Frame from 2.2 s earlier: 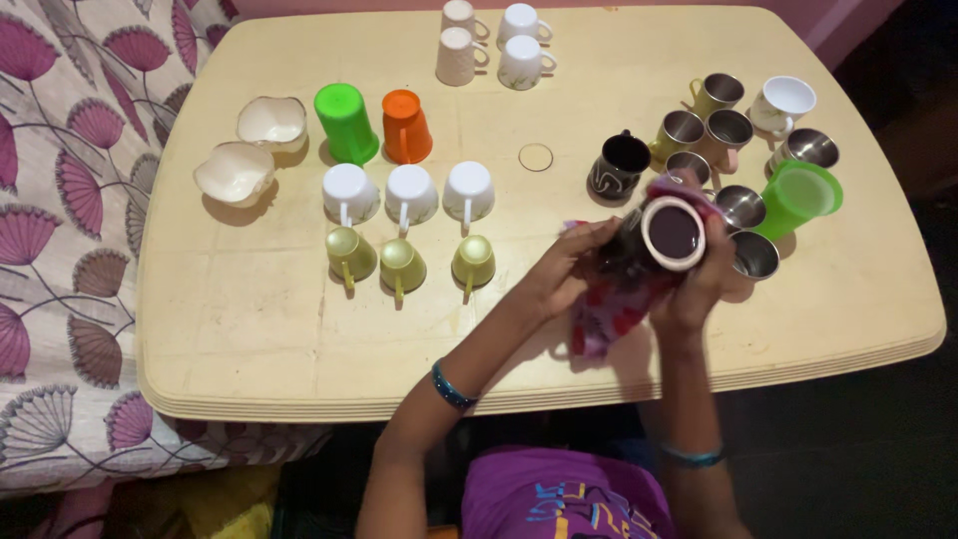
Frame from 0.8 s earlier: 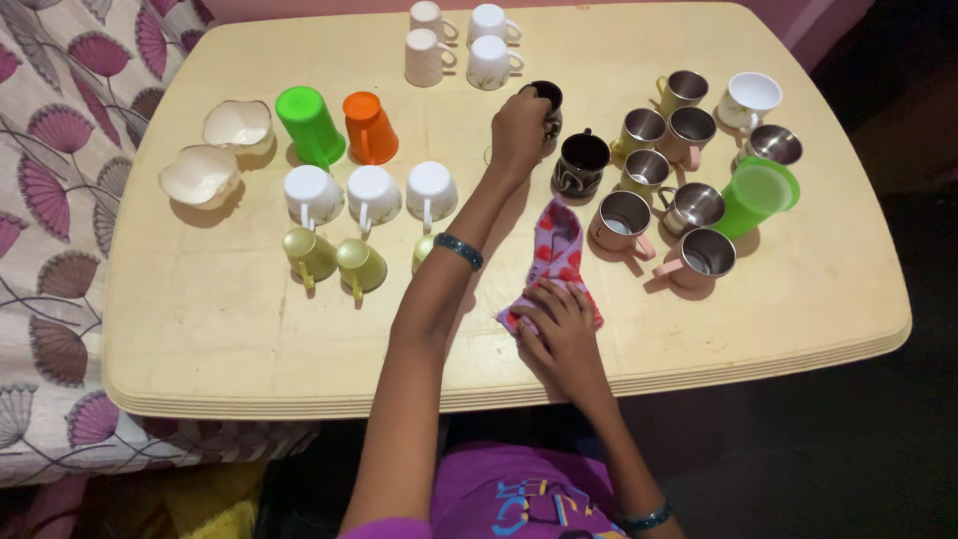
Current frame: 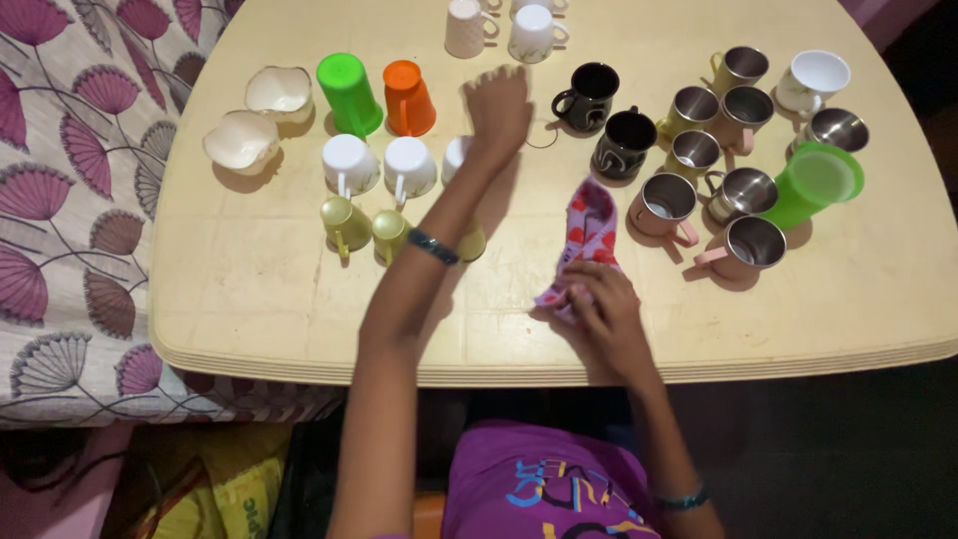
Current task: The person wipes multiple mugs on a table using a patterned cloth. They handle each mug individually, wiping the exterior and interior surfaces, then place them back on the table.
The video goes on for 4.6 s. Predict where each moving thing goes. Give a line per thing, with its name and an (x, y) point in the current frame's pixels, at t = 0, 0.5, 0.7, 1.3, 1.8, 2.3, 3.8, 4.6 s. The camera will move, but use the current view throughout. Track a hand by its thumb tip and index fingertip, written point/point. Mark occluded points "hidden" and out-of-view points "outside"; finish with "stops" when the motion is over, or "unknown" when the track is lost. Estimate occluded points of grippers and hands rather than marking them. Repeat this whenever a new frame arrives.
pink cloth with red pattern: (587, 244) (604, 247) (615, 235) (558, 301) (531, 310) (545, 316) (572, 307) (583, 307)
white cup with leaf print: (457, 159) (498, 161) (526, 146) (555, 240) (555, 250) (552, 256) (566, 253) (559, 291)
left hand: (527, 101)/(524, 74) (520, 153)/(490, 133) (509, 109)/(527, 119) (552, 196)/(571, 209) (549, 209)/(567, 209) (564, 228)/(576, 219) (589, 251)/(579, 216) (573, 266)/(570, 257)
right hand: (574, 291)/(563, 280) (666, 213)/(648, 204) (675, 216)/(680, 196) (546, 275)/(555, 248) (536, 294)/(546, 258) (584, 284)/(574, 262) (576, 296)/(572, 277) (558, 337)/(555, 310)

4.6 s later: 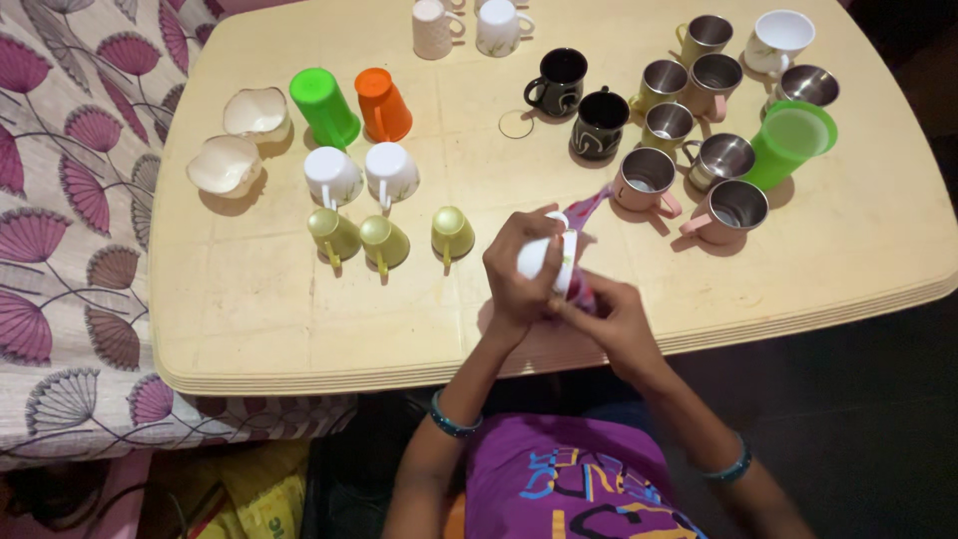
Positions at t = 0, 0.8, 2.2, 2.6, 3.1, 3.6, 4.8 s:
pink cloth with red pattern: (578, 277) (568, 260) (580, 334) (602, 339) (578, 345) (552, 322) (551, 322)
white cup with leaf print: (548, 259) (544, 286) (557, 299) (573, 310) (560, 302) (534, 271) (530, 241)
left hand: (560, 235)/(557, 227) (519, 269)/(548, 252) (562, 329)/(558, 293) (558, 333)/(569, 303) (540, 307)/(557, 288) (482, 218)/(519, 239) (518, 243)/(527, 224)
right hand: (557, 309)/(551, 283) (564, 332)/(545, 303) (594, 338)/(574, 302) (627, 330)/(639, 331) (601, 323)/(591, 301) (551, 261)/(548, 214) (560, 283)/(530, 251)

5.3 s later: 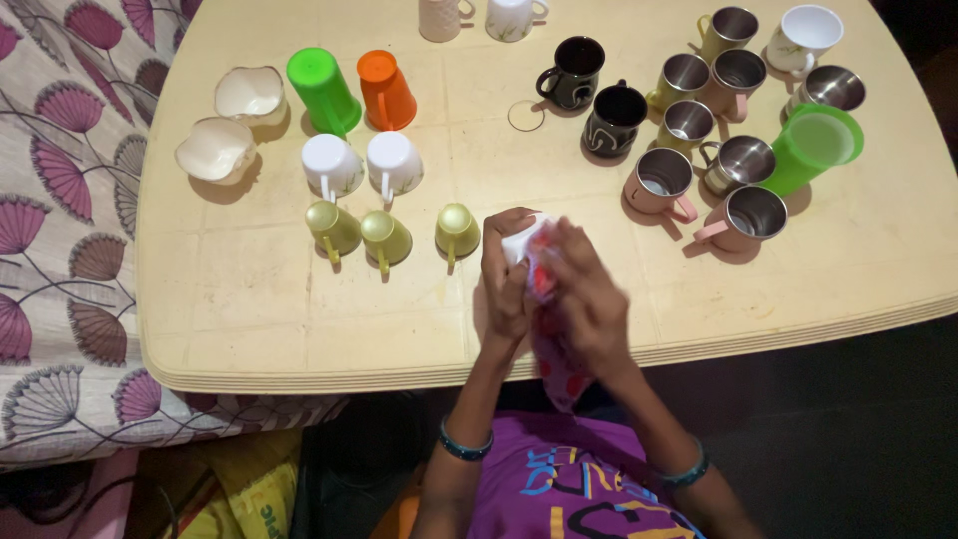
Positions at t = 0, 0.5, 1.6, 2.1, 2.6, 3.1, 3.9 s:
pink cloth with red pattern: (552, 326) (568, 329) (591, 342) (577, 321) (585, 340) (581, 322) (551, 281)
white cup with leaf print: (528, 247) (562, 255) (583, 297) (551, 290) (571, 300) (558, 300) (523, 267)
left hand: (523, 263)/(529, 222) (541, 262)/(541, 209) (600, 343)/(581, 248) (573, 331)/(550, 252) (549, 316)/(553, 246) (532, 305)/(569, 260) (545, 266)/(523, 233)
right hand: (572, 286)/(543, 245) (589, 261)/(588, 228) (624, 314)/(601, 267) (569, 331)/(563, 287) (570, 330)/(606, 278) (569, 339)/(568, 298) (562, 315)/(542, 294)

